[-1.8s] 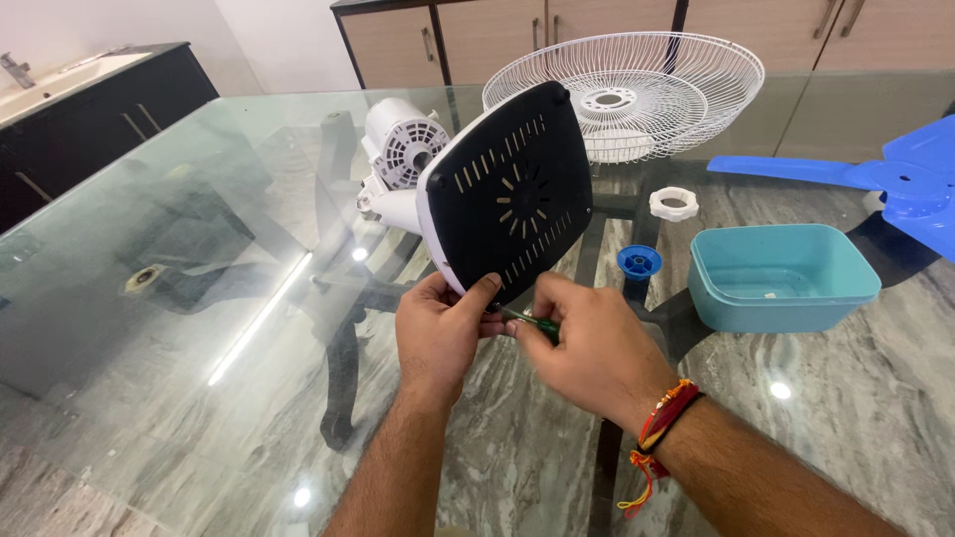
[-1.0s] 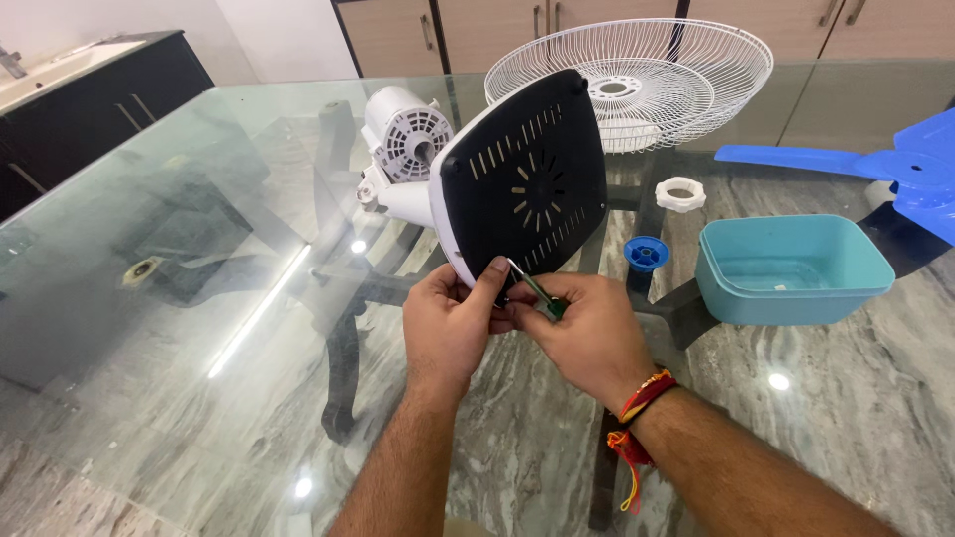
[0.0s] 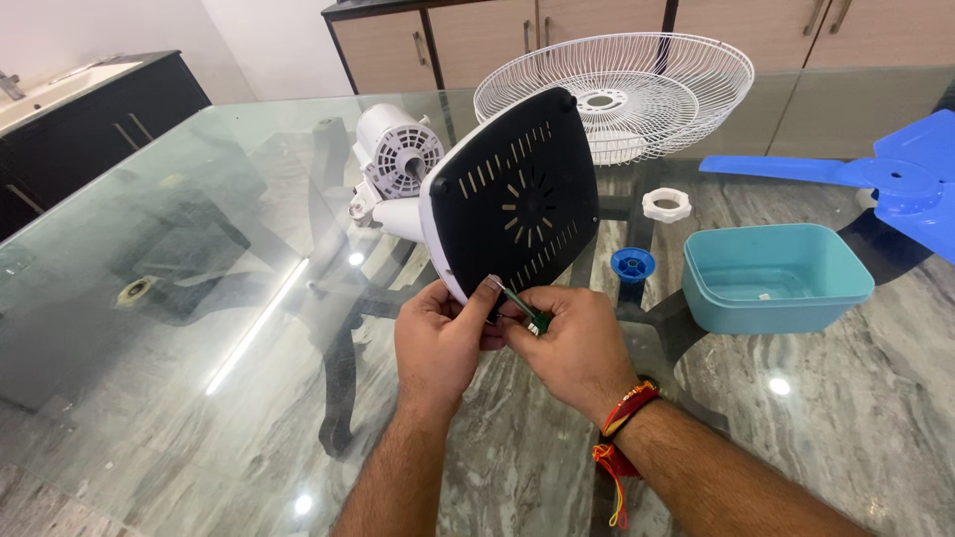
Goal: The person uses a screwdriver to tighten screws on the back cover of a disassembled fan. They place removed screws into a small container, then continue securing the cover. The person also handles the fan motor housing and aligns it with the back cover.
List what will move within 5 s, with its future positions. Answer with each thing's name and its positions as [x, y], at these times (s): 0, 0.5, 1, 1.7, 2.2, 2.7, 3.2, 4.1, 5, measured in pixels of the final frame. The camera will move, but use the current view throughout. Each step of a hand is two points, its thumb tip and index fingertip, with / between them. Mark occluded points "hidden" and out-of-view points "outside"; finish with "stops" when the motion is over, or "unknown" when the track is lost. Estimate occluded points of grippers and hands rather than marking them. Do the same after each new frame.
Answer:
white fan body with black base cover: [489, 198] [493, 200] [493, 200] [494, 202] [489, 202] [479, 210] [482, 209] [471, 221] [400, 219]
green-handled screwdriver: [525, 309] [526, 312] [525, 317] [522, 311] [519, 319] [519, 324] [517, 326] [556, 290] [631, 268]
left hand: [492, 279]/[493, 295] [493, 281]/[494, 298] [489, 279]/[492, 295] [496, 274]/[491, 298] [490, 275]/[489, 306] [488, 281]/[486, 309] [489, 282]/[490, 310] [467, 281]/[468, 302] [379, 282]/[392, 297]
right hand: [511, 325]/[508, 318] [511, 326]/[511, 322] [505, 328]/[505, 323] [502, 328]/[510, 337] [499, 332]/[500, 326] [504, 332]/[500, 332] [500, 333]/[508, 342] [550, 303]/[548, 298] [616, 271]/[617, 260]

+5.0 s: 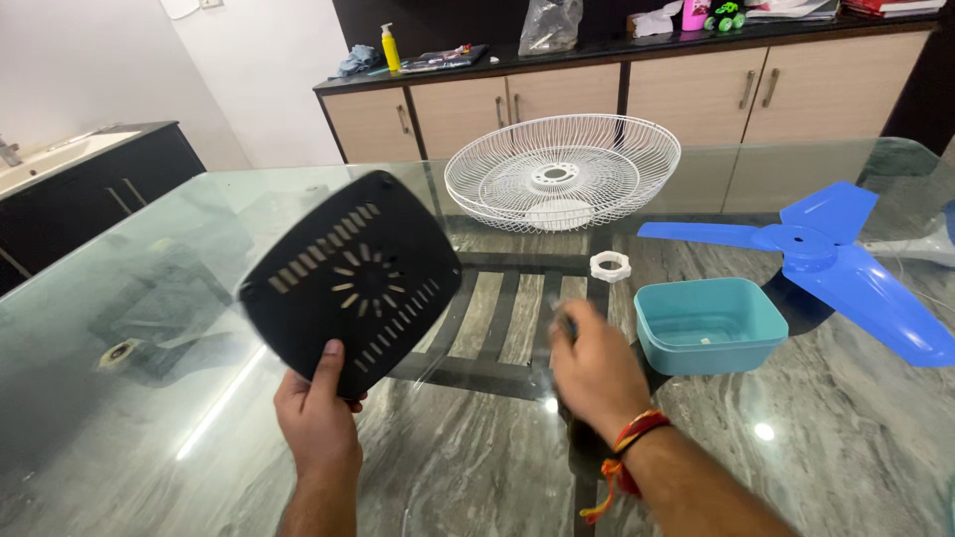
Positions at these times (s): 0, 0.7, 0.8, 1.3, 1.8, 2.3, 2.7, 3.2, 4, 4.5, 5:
white fan body with black base cover: [354, 283] [382, 289] [367, 296] [230, 297] [394, 288] [393, 283] [389, 282] [388, 283] [373, 289] [274, 284] [354, 300]
green-handled screwdriver: [566, 322] [587, 298] [614, 269] [759, 306] [772, 306] [942, 293] [768, 310] [941, 324] outside [820, 312] [658, 333]
teal plastic container: [710, 325] [710, 325] [710, 325] [710, 325] [695, 322] [847, 299] [692, 333] stops
blue three-blade fan propeller: [800, 240] [800, 240] [800, 240] [800, 240] [800, 240] [800, 240] [800, 240] [793, 237] [843, 241] [829, 229] [829, 229]
small metal screw: hidden hidden hidden hidden hidden hidden hidden hidden hidden [532, 353] [507, 360]
left hand: [331, 342]/[345, 356] [365, 343]/[347, 354] [335, 343]/[318, 341] [202, 373]/[186, 362] [371, 337]/[347, 336] [373, 335]/[353, 339] [380, 332]/[330, 337] [379, 330]/[329, 335] [348, 343]/[317, 333] [243, 359]/[232, 339] [315, 359]/[296, 347]
right hand: [551, 326]/[554, 315] [569, 296]/[571, 300] [597, 278]/[599, 283] [738, 305]/[750, 294] [745, 304]/[737, 322] [896, 284]/[895, 294] [748, 306]/[745, 309] [878, 306]/[877, 312] [896, 308]/[902, 316] [786, 293]/[795, 288] [568, 400]/[566, 387]

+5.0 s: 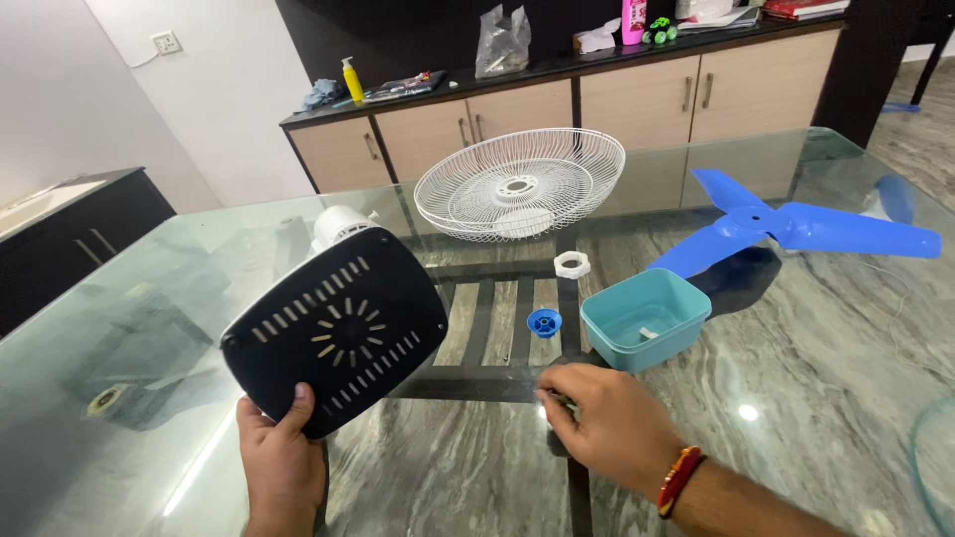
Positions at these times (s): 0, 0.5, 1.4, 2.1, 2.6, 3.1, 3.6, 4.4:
white fan body with black base cover: [336, 324] [390, 295] [398, 292] stops
green-handled screwdriver: [621, 330] [501, 358] [472, 355] [452, 384] [447, 379] [443, 386] [443, 387] [450, 394]
small metal screw: [487, 368] [463, 377] [433, 375] [414, 399] [406, 400] [410, 396] stops
left hand: [300, 384]/[280, 375] [382, 356]/[380, 351] [395, 364]/[396, 351] stops
right hand: [544, 399]/[542, 387] [464, 380]/[469, 379] [441, 381]/[441, 376] [422, 398]/[421, 395] [408, 399]/[415, 379] [416, 398]/[423, 397] [420, 401]/[425, 401] [428, 404]/[433, 389]

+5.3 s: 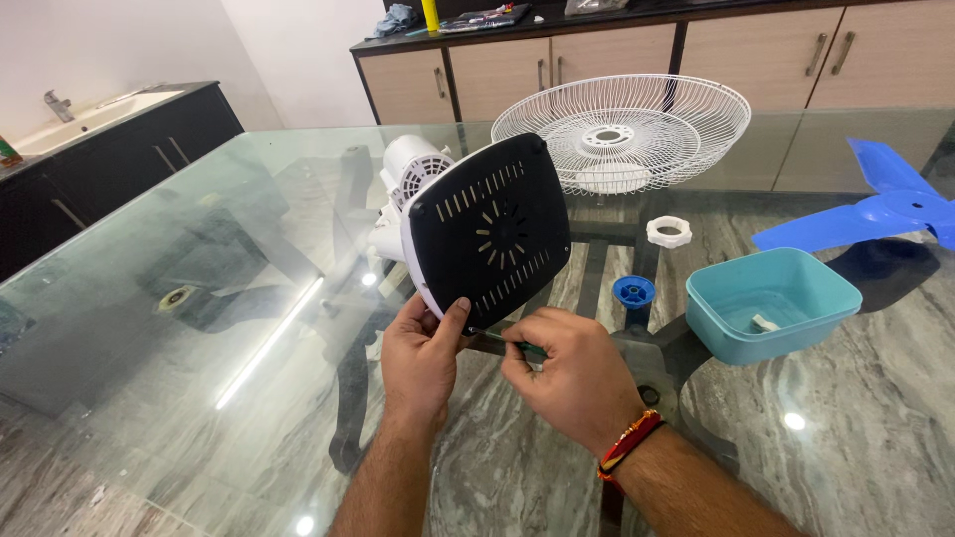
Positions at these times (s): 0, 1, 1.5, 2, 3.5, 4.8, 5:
green-handled screwdriver: [519, 348] [521, 348] [490, 333] [494, 338] [497, 334] [517, 341] [489, 333]
right hand: [505, 349]/[507, 345] [505, 353]/[512, 349] [498, 333]/[511, 351] [507, 344]/[515, 355] [509, 330]/[512, 353] [511, 345]/[513, 343] [500, 336]/[505, 340]

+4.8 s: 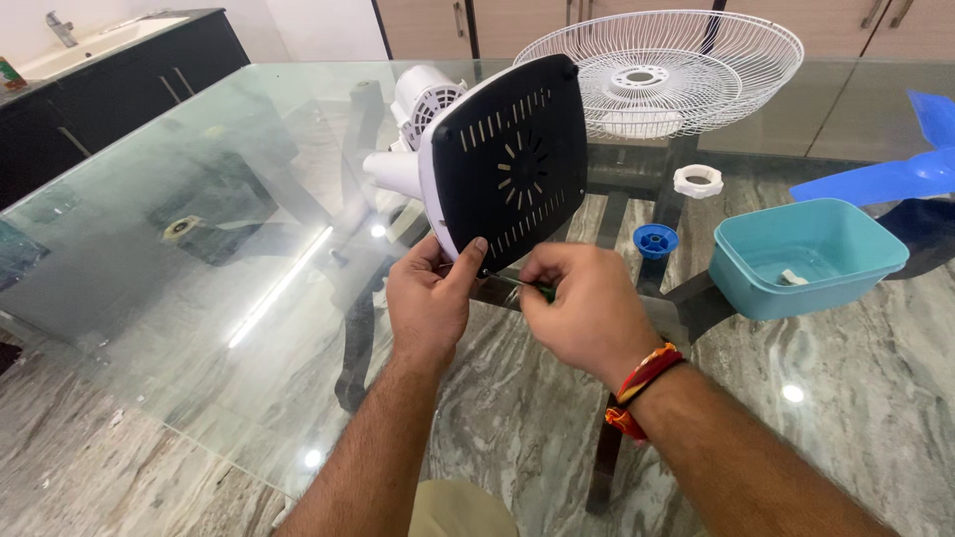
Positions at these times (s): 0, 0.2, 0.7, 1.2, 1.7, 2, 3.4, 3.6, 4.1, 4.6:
green-handled screwdriver: [533, 288] [503, 278] [525, 286] [507, 278] [506, 280] [502, 282] [561, 242] [575, 233] [618, 223] [630, 225]
small metal screw: [485, 272] [485, 272] [484, 270] [485, 271] [487, 273] [487, 275] hidden hidden [429, 287] [429, 287]
left hand: [480, 242]/[479, 237] [480, 240]/[481, 236] [474, 238]/[476, 242] [486, 243]/[484, 242] [478, 241]/[481, 240] [479, 242]/[481, 241] [498, 258]/[477, 232] [491, 255]/[472, 234] [447, 179]/[386, 173] [413, 171]/[402, 165]
right hand: [526, 292]/[528, 290] [515, 281]/[520, 287] [521, 293]/[523, 289] [523, 287]/[523, 297] [519, 288]/[520, 300] [514, 287]/[520, 298] [567, 247]/[550, 251] [581, 236]/[566, 244] [610, 235]/[609, 222] [617, 231]/[611, 219]

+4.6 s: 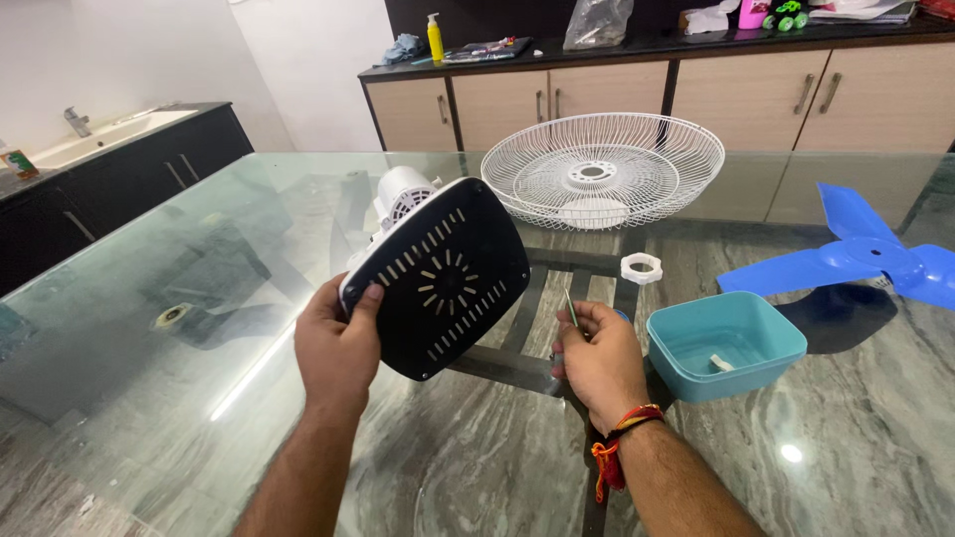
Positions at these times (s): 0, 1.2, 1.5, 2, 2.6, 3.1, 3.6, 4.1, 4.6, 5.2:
white fan body with black base cover: [434, 274] [424, 287] [422, 288] [424, 286] [437, 284] [367, 299] [345, 307] stops
green-handled screwdriver: [575, 318] [548, 342] [552, 342] [573, 317] hidden hidden [599, 336] [822, 374] hidden hidden
teal plastic container: [725, 345] [725, 345] [725, 345] [725, 345] [690, 352] [705, 343] [705, 343] [729, 354] [869, 370] [886, 367]
left hand: [375, 283]/[367, 275] [355, 294]/[337, 271] [372, 305]/[316, 255] [382, 265]/[349, 222] [394, 300]/[385, 244] [285, 294]/[315, 254] [519, 291]/[535, 258] [705, 365]/[676, 329] [815, 365]/[788, 325] [477, 316]/[475, 293]
right hand: [562, 324]/[559, 312] [550, 357]/[552, 351] [555, 359]/[557, 350] [574, 330]/[573, 323] [695, 272]/[694, 300] [547, 356]/[533, 315] [604, 370]/[589, 354] [759, 373]/[777, 343] [869, 336]/[888, 306] [671, 355]/[661, 324]

